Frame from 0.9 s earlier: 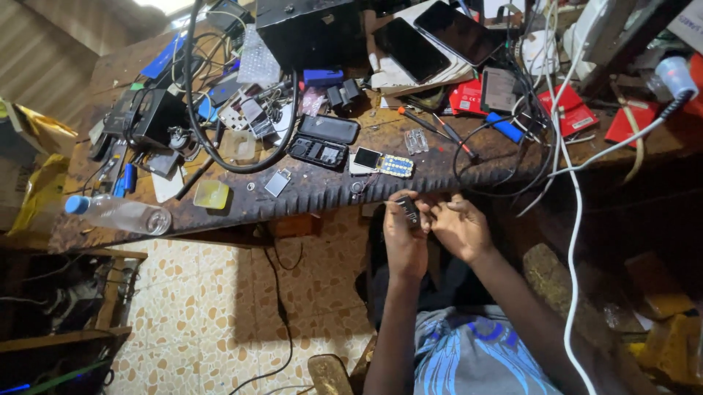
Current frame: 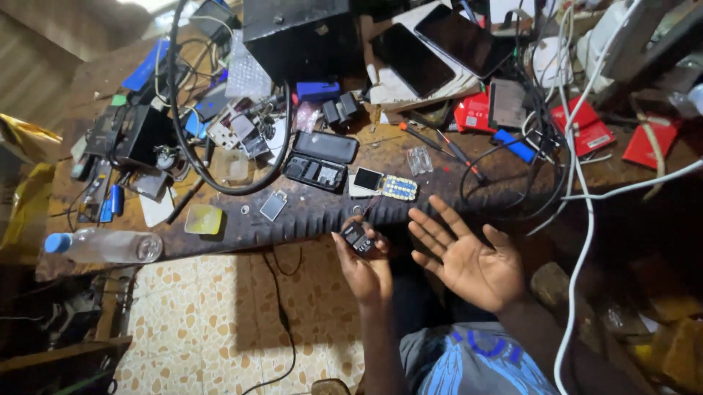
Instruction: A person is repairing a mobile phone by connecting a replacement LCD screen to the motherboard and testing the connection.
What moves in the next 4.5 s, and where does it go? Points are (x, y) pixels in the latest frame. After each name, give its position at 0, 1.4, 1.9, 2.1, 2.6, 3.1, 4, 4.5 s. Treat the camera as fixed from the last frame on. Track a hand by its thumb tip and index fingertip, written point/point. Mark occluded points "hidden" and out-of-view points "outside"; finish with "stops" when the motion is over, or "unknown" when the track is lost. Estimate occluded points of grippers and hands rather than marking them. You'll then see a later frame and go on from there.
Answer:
small black phone battery: (357, 238) (393, 174) (310, 141) (331, 146) stops
soldering iron with pale blue handle: (696, 99) (696, 99) (696, 99) (696, 99) (696, 99) (696, 99) outside (512, 223)
left hand: (333, 233)/(357, 219) (405, 302)/(418, 306) (335, 332)/(343, 319) (335, 315)/(334, 295) (464, 273)/(473, 233) (385, 321)/(442, 296) (353, 207)/(349, 176) (368, 210)/(358, 185)
right hand: (486, 227)/(432, 197) (396, 169)/(390, 148) (313, 146)/(302, 127) (327, 153)/(332, 147) (464, 308)/(438, 259) (498, 231)/(523, 194) (696, 221)/(667, 228) (515, 233)/(526, 216)

